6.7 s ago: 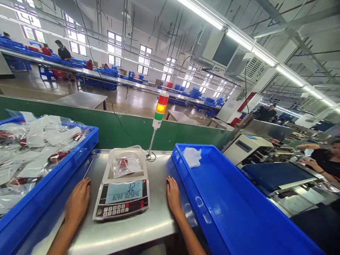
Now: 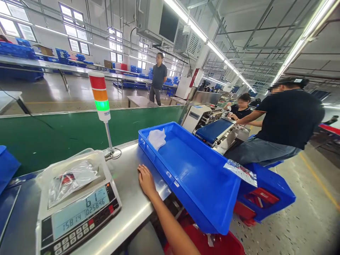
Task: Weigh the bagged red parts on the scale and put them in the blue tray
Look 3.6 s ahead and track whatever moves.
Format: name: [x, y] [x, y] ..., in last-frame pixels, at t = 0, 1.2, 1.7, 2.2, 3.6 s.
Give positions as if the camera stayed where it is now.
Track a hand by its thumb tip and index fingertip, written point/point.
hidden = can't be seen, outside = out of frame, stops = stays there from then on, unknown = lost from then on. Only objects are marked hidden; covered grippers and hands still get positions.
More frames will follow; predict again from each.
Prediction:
clear bag of red parts: [241, 171] [241, 171] [222, 176] [201, 182] [132, 191]

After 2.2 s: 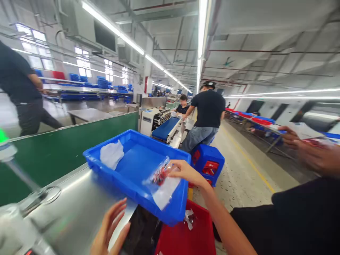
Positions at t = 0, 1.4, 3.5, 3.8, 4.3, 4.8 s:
clear bag of red parts: [162, 181] [63, 251] [154, 236] [165, 230] [161, 234] [146, 236]
clear bag of red parts: [308, 136] [308, 136] [308, 136] [171, 165] [159, 161] [143, 174]
right hand: [166, 173]/[168, 169] outside/[85, 238] [159, 182]/[160, 176] [160, 192]/[157, 174] [161, 196]/[158, 181] [150, 233]/[144, 240]

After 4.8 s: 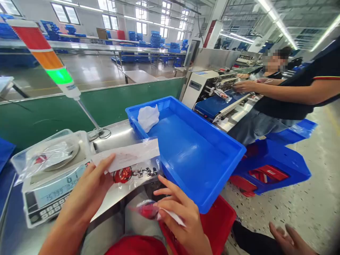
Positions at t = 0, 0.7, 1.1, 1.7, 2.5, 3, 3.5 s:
clear bag of red parts: [47, 157] [47, 157] [47, 157] [47, 157] [45, 163] outside outside
clear bag of red parts: [154, 211] [136, 222] [115, 212] [128, 170] [70, 181] stops
clear bag of red parts: [157, 153] [117, 171] [110, 179] [80, 177] [115, 161] [40, 161] [38, 162]
right hand: [160, 210]/[153, 210] [155, 204]/[149, 203] [135, 192]/[136, 186] [133, 159]/[139, 156] [112, 158]/[121, 160] [49, 155]/[36, 151] [95, 145]/[93, 143]

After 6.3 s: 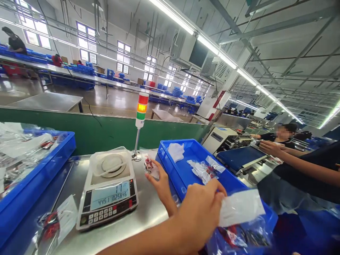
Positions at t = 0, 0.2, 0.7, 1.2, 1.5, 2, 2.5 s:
clear bag of red parts: [123, 159] [114, 151] [110, 159] [110, 159] [110, 159] [110, 159] hidden
clear bag of red parts: [242, 223] [253, 228] hidden hidden hidden hidden hidden
left hand: [217, 192]/[222, 195] [233, 205]/[238, 208] [218, 210]/[220, 215] [46, 237]/[45, 238] [65, 226]/[60, 222] [100, 147]/[98, 147] unknown

